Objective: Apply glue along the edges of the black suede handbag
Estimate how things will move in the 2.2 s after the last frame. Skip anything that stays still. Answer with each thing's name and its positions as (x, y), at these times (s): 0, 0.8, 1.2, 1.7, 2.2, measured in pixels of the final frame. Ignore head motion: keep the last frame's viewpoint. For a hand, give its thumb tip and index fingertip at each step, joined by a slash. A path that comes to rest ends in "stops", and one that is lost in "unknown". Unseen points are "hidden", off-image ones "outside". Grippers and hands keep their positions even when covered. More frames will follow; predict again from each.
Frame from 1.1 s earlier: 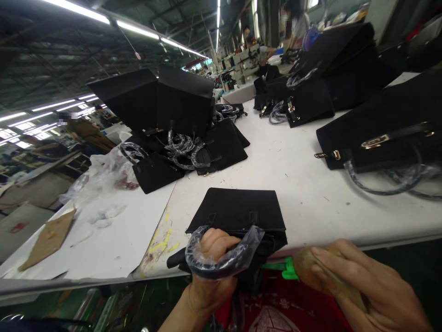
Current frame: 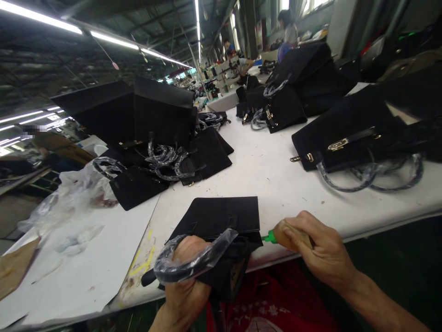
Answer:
glue bottle with green nozzle: (289, 236) (292, 238) (290, 239) (290, 253) (288, 265)
right hand: (290, 233)/(283, 232) (290, 235)/(284, 232) (289, 242)/(284, 237) (290, 251)/(283, 245) (288, 265)/(277, 260)

